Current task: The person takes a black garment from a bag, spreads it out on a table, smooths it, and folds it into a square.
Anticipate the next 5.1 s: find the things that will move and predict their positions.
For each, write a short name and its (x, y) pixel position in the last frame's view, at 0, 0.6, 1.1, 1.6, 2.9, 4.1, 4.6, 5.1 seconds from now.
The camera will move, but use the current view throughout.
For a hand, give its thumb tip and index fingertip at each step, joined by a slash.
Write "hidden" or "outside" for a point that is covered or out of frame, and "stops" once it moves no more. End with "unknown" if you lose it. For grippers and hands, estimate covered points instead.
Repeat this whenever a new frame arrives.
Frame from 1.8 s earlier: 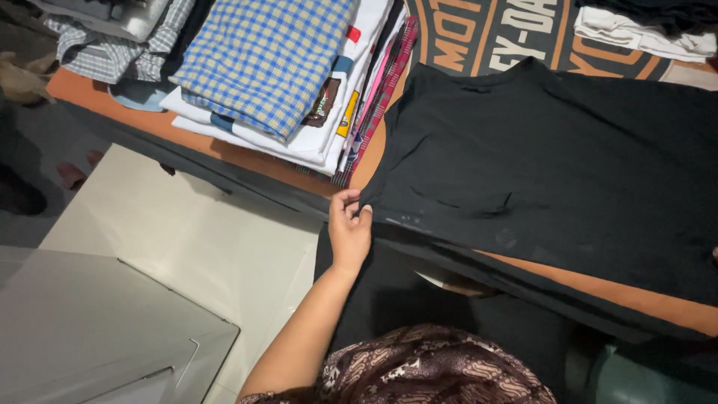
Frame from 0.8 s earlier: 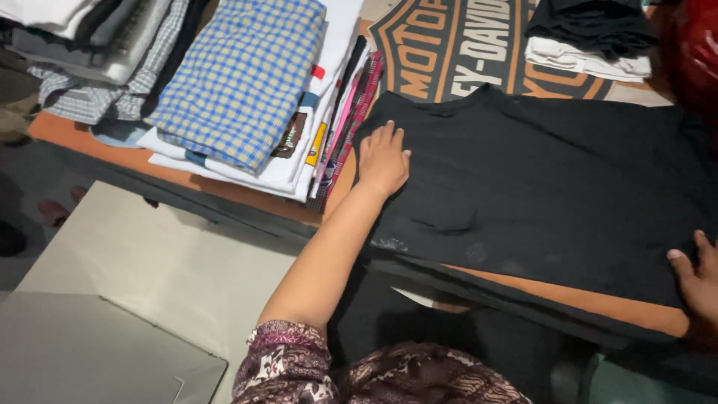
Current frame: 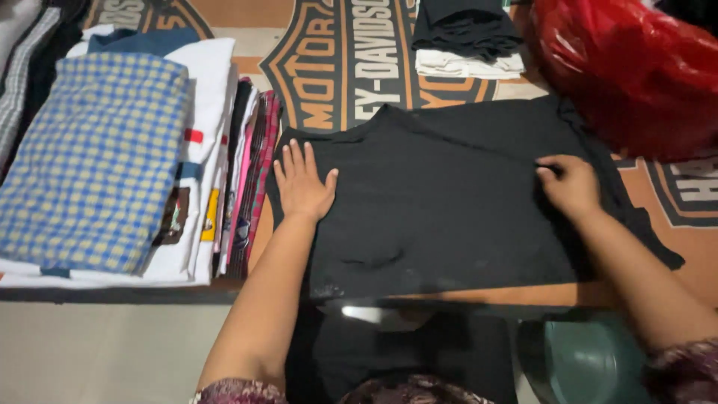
black t-shirt: (460, 202) (454, 202) (447, 202) (448, 203) (459, 202) (457, 224) (447, 228) (448, 226)
left hand: (334, 169)/(306, 143) (335, 171)/(305, 144) (335, 171)/(305, 144) (335, 171)/(305, 143) (356, 137)/(345, 117) (394, 215)/(408, 214) (394, 223)/(410, 219) (396, 225)/(412, 218)
right hand: (542, 169)/(538, 162) (485, 117)/(492, 102) (459, 102)/(466, 100) (514, 107)/(519, 98) (602, 121)/(605, 118) (657, 202)/(644, 197) (620, 183)/(598, 175) (583, 171)/(601, 153)

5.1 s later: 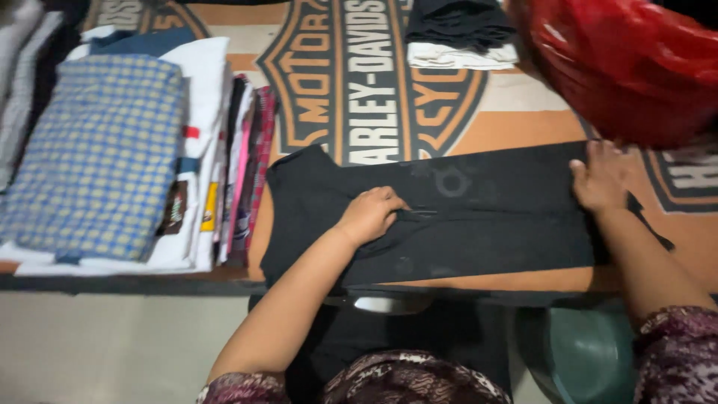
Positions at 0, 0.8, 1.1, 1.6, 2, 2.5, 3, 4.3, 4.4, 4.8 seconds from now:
black t-shirt: (443, 215) (465, 215) (456, 217) (458, 220) (452, 225) (449, 220) stops
left hand: (392, 215)/(407, 208) (299, 167)/(302, 159) (279, 209)/(284, 204) (276, 178)/(279, 167) (323, 187)/(318, 191) (402, 233)/(396, 225) (397, 222)/(393, 210) (383, 207)/(374, 186) (418, 228)/(414, 201) (421, 219)/(407, 231)
right hand: (576, 159)/(594, 141) (412, 228)/(407, 206) (412, 226)/(409, 205) (410, 229)/(404, 217) (410, 228)/(407, 211) (410, 222)/(409, 208) (414, 218)/(411, 206) (487, 219)/(484, 204) (487, 221)/(484, 205) (504, 210)/(508, 220)

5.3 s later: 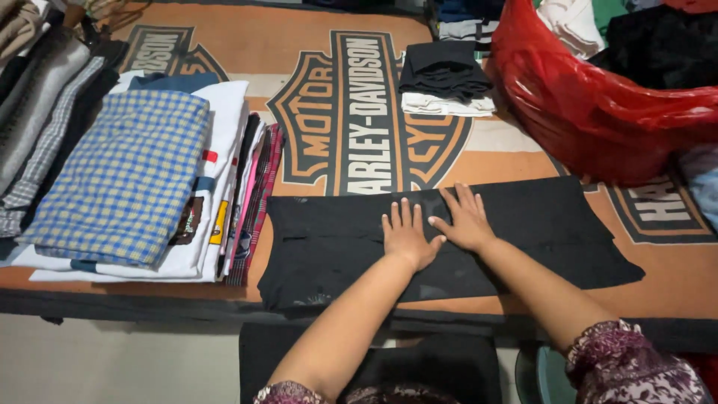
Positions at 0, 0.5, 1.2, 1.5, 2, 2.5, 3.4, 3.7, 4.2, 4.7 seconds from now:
right hand: (429, 220)/(440, 191) (438, 214)/(454, 186) (544, 200)/(579, 190) (525, 197)/(550, 182) (558, 205)/(596, 195) (567, 211)/(584, 200) (591, 228)/(611, 225) (593, 227)/(611, 225) (591, 234)/(610, 228) (590, 232)/(609, 231)

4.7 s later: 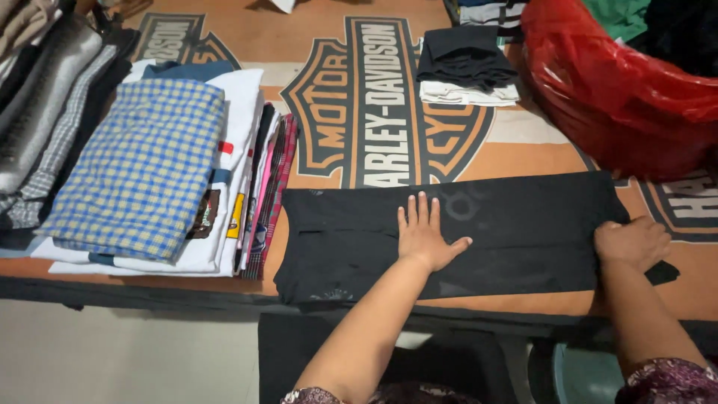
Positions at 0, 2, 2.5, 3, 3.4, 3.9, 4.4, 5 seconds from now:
black t-shirt: (463, 238) (477, 226) (498, 220) (508, 219) (419, 236) (429, 234) stops
left hand: (471, 240)/(435, 199) (469, 238)/(439, 203) (494, 226)/(472, 200) (503, 215)/(484, 184) (337, 183)/(352, 177) (332, 193)/(347, 185) (340, 193)/(341, 175) (351, 195)/(339, 174)

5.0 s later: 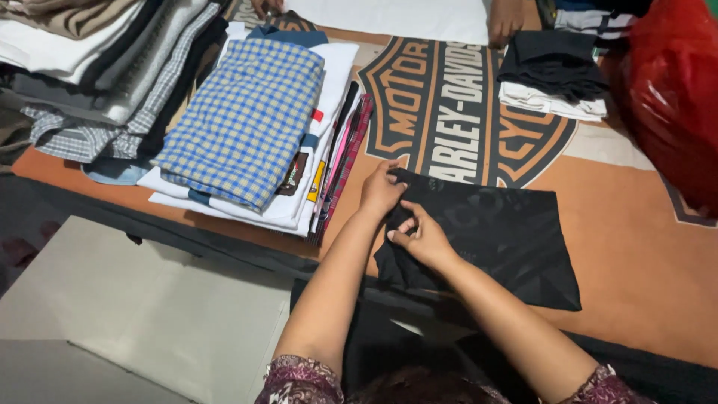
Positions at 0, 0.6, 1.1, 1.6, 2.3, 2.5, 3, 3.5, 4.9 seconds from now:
left hand: (406, 188)/(398, 165) (399, 184)/(396, 171) (400, 184)/(401, 171) (461, 244)/(441, 208) (450, 285)/(433, 218) (451, 280)/(433, 217) (460, 230)/(430, 185) (470, 251)/(439, 197) (438, 260)/(418, 210)
right hand: (393, 237)/(403, 205) (479, 219)/(481, 198) (507, 213)/(523, 188) (509, 215)/(529, 188) (524, 258)/(535, 233) (524, 257)/(535, 233) (518, 222)/(535, 197) (499, 224)/(517, 197) (554, 265)/(567, 243)

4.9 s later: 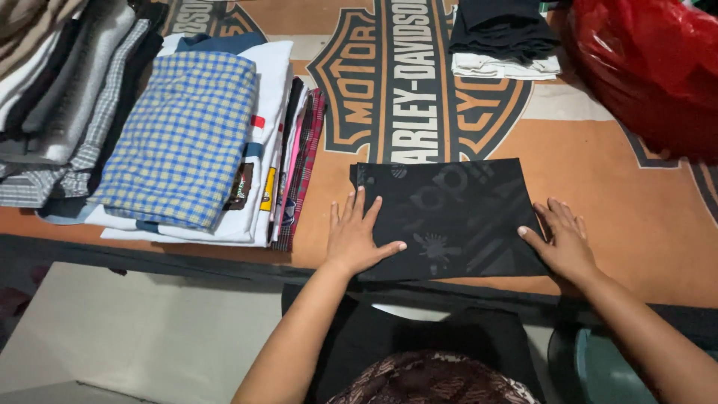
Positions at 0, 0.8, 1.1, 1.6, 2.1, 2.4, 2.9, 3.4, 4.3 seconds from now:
black t-shirt: (445, 220) (445, 219) (444, 220) (445, 219) (449, 216) (452, 220) (451, 206) (484, 163) (449, 163)
left hand: (405, 244)/(380, 196) (402, 243)/(377, 196) (402, 242)/(377, 195) (403, 242)/(378, 196) (468, 181)/(468, 142) (502, 183)/(501, 171) (458, 154)/(460, 138) (423, 87)/(424, 82) (396, 215)/(409, 212)
right hand: (523, 229)/(534, 204) (510, 222)/(525, 222) (512, 210)/(512, 215) (526, 206)/(510, 200) (514, 216)/(514, 184) (509, 226)/(515, 192) (540, 200)/(548, 193) (591, 110)/(596, 97) (504, 234)/(502, 224)

